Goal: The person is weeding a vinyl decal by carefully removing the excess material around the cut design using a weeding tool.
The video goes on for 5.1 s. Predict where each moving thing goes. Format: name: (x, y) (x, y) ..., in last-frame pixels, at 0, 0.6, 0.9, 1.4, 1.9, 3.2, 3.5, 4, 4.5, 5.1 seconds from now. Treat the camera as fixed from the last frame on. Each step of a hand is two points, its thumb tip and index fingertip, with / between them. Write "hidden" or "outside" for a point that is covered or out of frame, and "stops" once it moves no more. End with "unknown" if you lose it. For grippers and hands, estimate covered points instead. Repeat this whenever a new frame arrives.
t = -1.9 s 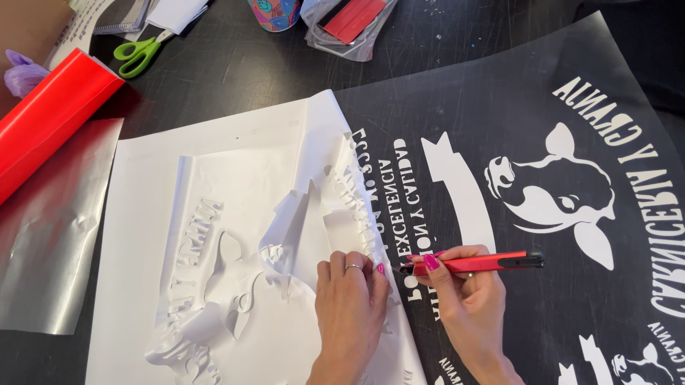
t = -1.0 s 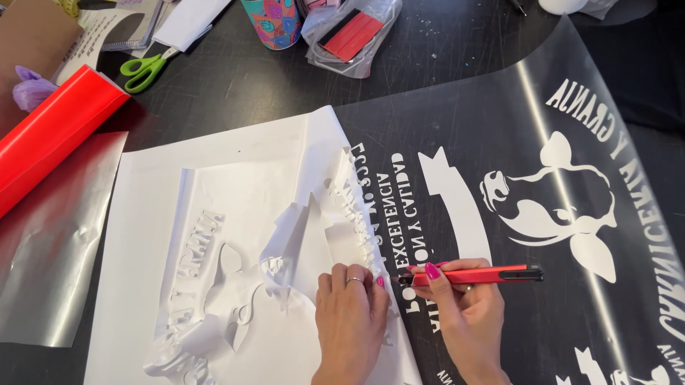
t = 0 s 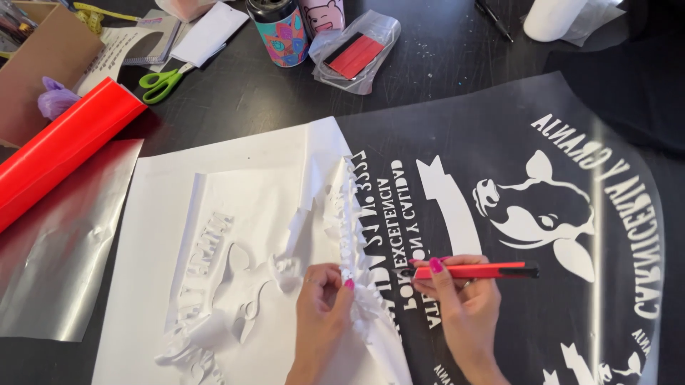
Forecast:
red craft knife: (469, 271) (472, 296) (469, 307) (468, 308) (466, 304) (500, 291) (480, 319) (467, 313) (472, 319) (468, 328)
white excess vinyl sheet: (285, 276) (283, 295) (286, 287) (290, 282) (289, 282) (291, 293) (289, 292) stops
left hand: (348, 286)/(342, 292) (354, 292)/(359, 299) (384, 299)/(367, 297) (374, 294)/(370, 297) (375, 294)/(369, 297) (399, 322)/(374, 334) (379, 322)/(371, 329) (378, 322)/(368, 335) (384, 318)/(371, 322) (387, 317)/(371, 322)
right hand: (433, 265)/(441, 267) (430, 292)/(438, 286) (433, 301)/(443, 294) (428, 301)/(438, 297) (426, 299)/(436, 295) (466, 284)/(469, 279) (446, 317)/(449, 313) (435, 311)/(441, 307) (438, 315)/(443, 311) (428, 321)/(437, 317)

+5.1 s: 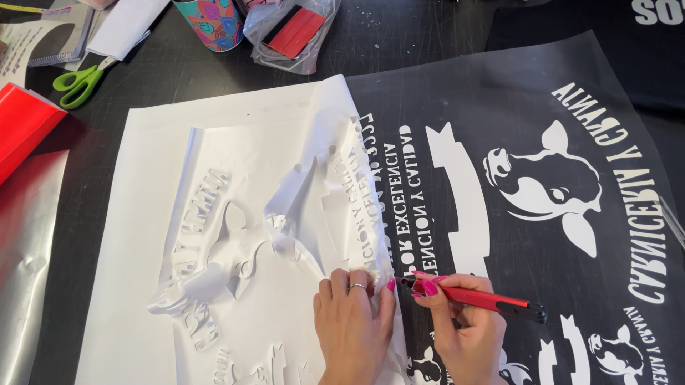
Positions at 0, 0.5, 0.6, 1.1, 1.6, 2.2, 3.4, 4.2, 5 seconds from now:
red craft knife: (471, 297) (474, 296) (474, 295) (476, 292) (476, 292) (476, 292) (582, 380) outside outside
white excess vinyl sheet: (285, 252) (286, 252) (286, 252) (286, 253) (284, 253) (278, 256) (273, 296) (290, 287) (292, 283)
left hand: (386, 286)/(369, 290) (384, 287)/(371, 290) (384, 286)/(371, 291) (373, 293)/(366, 307) (371, 292)/(365, 304) (352, 299)/(339, 318) (358, 316)/(344, 305) (419, 357)/(380, 354) (368, 347)/(346, 365)
right hand: (430, 289)/(439, 285) (435, 290)/(446, 286) (434, 288)/(445, 286) (436, 286)/(447, 282) (438, 288)/(446, 284) (444, 284)/(448, 283) (534, 362)/(526, 348) outside outside

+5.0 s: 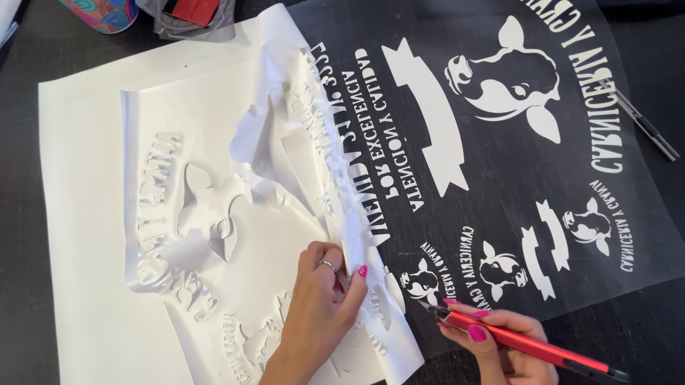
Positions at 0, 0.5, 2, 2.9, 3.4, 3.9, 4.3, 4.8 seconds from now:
red craft knife: (524, 343) (476, 286) (474, 282) hidden hidden (637, 335) (494, 307) (478, 307)
left hand: (361, 270)/(342, 291) (356, 270)/(339, 290) (360, 263)/(348, 274) (367, 263)/(353, 272) (367, 262)/(352, 274) (360, 267)/(351, 281) (367, 266)/(354, 274) (371, 264)/(354, 269)
right hand: (484, 324)/(484, 322) (436, 277)/(439, 278) (435, 272)/(439, 271) unknown

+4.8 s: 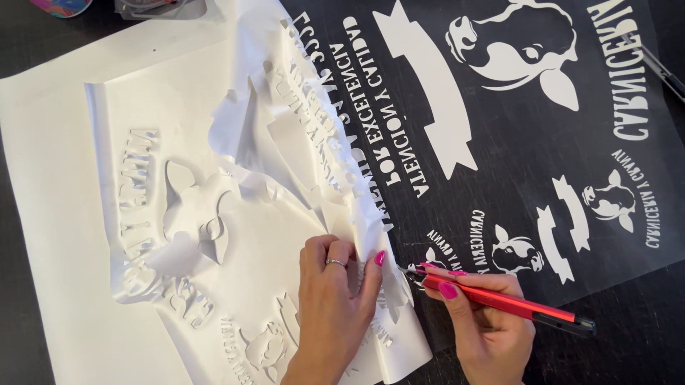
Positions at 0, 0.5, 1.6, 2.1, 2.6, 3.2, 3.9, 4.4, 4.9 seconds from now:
red craft knife: (498, 301) (496, 298) (495, 298) (491, 296) (493, 297) (500, 296) (503, 298) (510, 301) (595, 290)
white excess vinyl sheet: (257, 210) (257, 213) (258, 213) (257, 211) (258, 212) (254, 211) (253, 216) (251, 221) (251, 227)
left hand: (375, 258)/(357, 263) (377, 271)/(358, 280) (380, 267)/(358, 280) (382, 266)/(360, 276) (375, 266)/(367, 286) (360, 277)/(341, 297) (350, 283)/(332, 301) (352, 285)/(351, 291) (366, 286)/(318, 245)
right hand: (444, 286)/(450, 282) (443, 285)/(450, 280) (443, 285)/(450, 282) (440, 282)/(446, 280) (445, 282)/(450, 280) (451, 281)/(442, 297) (456, 282)/(453, 284) (470, 285)/(472, 281) (601, 284)/(575, 271)

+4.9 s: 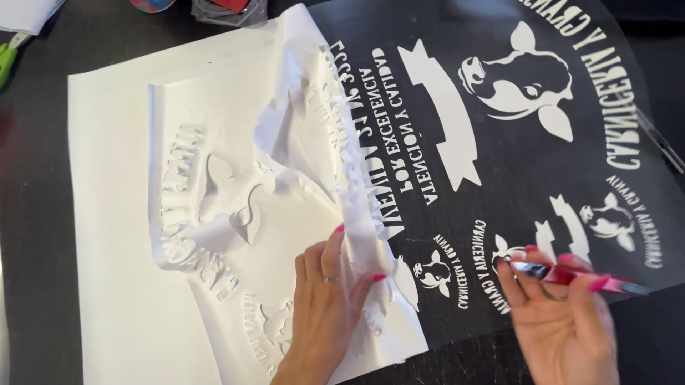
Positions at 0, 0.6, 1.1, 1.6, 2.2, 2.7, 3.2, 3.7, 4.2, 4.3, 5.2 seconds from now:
red craft knife: (576, 278) (517, 314) (514, 311) (515, 313) (527, 316) (494, 305) (497, 309) (497, 307) (495, 300) (497, 300) (538, 309)
left hand: (377, 273)/(339, 231) (407, 325)/(386, 321) (389, 325)/(379, 325) (372, 326)/(368, 327) (378, 322)/(364, 322) (372, 319)/(369, 320) (383, 313)/(371, 316) (387, 302)/(374, 309) (427, 331)/(393, 283) (417, 320)/(392, 303) (397, 305)/(393, 304)
right hand: (582, 274)/(559, 262) (484, 306)/(487, 310) (483, 301)/(484, 310) (478, 301)/(480, 309) (488, 305)/(500, 300) (457, 290)/(466, 296) (458, 292)/(467, 301) (463, 295)/(463, 307) (462, 292)/(466, 293) (461, 290)/(462, 294) unknown

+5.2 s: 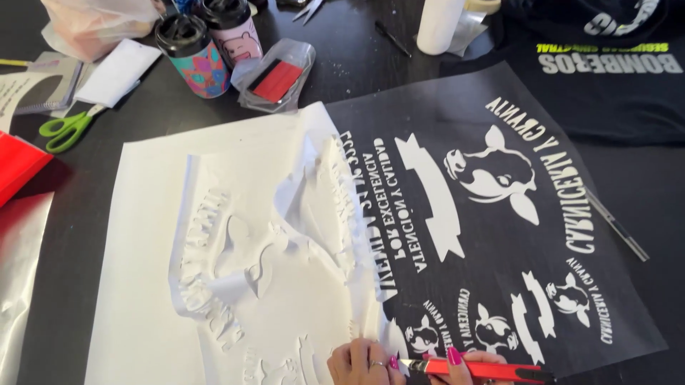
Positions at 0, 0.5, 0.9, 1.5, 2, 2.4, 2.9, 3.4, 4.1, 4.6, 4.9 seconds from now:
red craft knife: (512, 370) (533, 376) (474, 325) (472, 320) (470, 318) (470, 320) (469, 320) (471, 319) (603, 316) (487, 322) (485, 325)
left hand: (388, 361)/(384, 360) (389, 366)/(382, 358) (394, 355)/(387, 348) (380, 354)/(380, 347) (397, 338)/(381, 343) (375, 346)/(370, 343) (368, 349)/(366, 348) (369, 346)/(368, 347) (377, 303)/(344, 302) (355, 317)/(347, 331) (353, 318)/(344, 331)

